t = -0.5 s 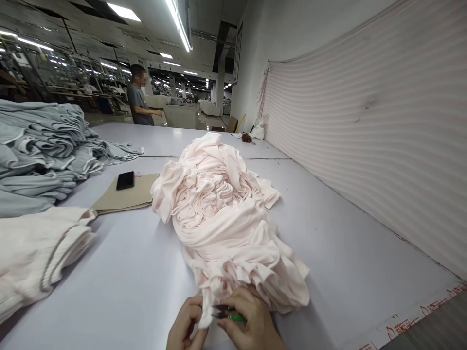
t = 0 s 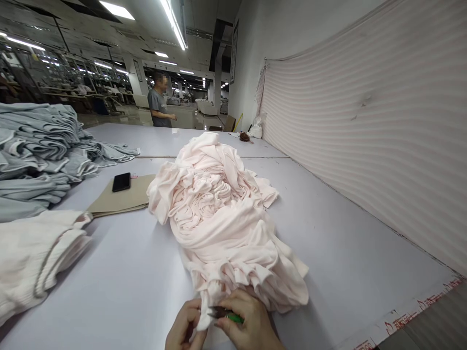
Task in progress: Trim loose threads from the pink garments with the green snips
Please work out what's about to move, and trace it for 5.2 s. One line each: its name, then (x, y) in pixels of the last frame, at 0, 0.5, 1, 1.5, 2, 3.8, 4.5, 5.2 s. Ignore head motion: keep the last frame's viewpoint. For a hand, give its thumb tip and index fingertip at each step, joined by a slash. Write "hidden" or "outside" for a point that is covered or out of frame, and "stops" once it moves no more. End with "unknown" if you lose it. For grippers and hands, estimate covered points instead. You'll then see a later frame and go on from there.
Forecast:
green thread snips: (225, 314) (220, 329) (200, 336) (217, 300) (221, 306) (212, 317) (209, 306) (287, 218)
right hand: (221, 321)/(215, 311) outside/(210, 329) (203, 349)/(200, 334) (207, 304)/(211, 306) (232, 317)/(213, 311) (215, 322)/(204, 315) (213, 313)/(206, 310) (281, 215)/(277, 215)

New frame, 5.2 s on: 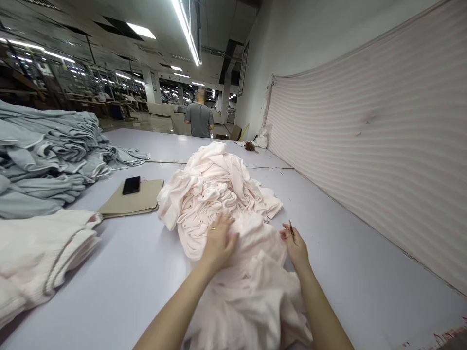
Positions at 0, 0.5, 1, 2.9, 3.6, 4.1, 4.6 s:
green thread snips: (292, 231) (261, 272) (222, 322) outside (259, 333) (251, 337) (264, 320)
bundle of pink garments: (226, 231) (176, 213) (174, 227) (183, 234) (181, 233) (178, 237) (178, 239)
right hand: (286, 228)/(281, 228) (188, 309)/(192, 291) (216, 319)/(215, 321) outside (258, 347)/(252, 339) (247, 344)/(240, 334) (254, 329)/(250, 322)

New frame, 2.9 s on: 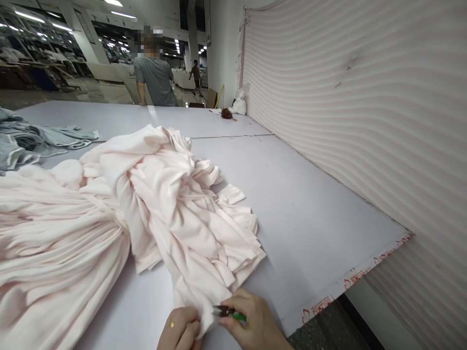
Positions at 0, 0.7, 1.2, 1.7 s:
green thread snips: (229, 312) (225, 295) (215, 302) (229, 285)
bundle of pink garments: (128, 222) (125, 221) (120, 226) (117, 229)
right hand: (222, 322)/(216, 313) (224, 307)/(218, 302) (211, 309)/(205, 301) (217, 295)/(215, 289)

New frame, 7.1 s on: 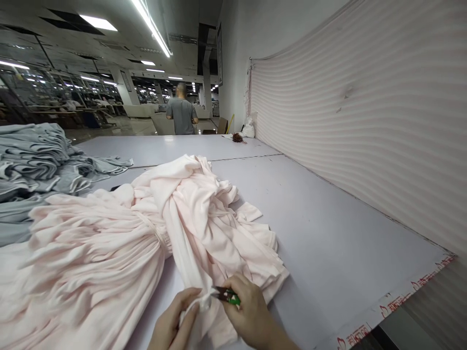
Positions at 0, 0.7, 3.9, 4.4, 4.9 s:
green thread snips: (227, 296) (216, 295) (226, 320) (225, 318) (227, 304)
left hand: (195, 303)/(197, 292) (193, 290)/(197, 280) unknown
right hand: (223, 304)/(217, 300) (215, 304)/(209, 296) (216, 333)/(210, 320) (219, 329)/(215, 320) (227, 311)/(219, 307)

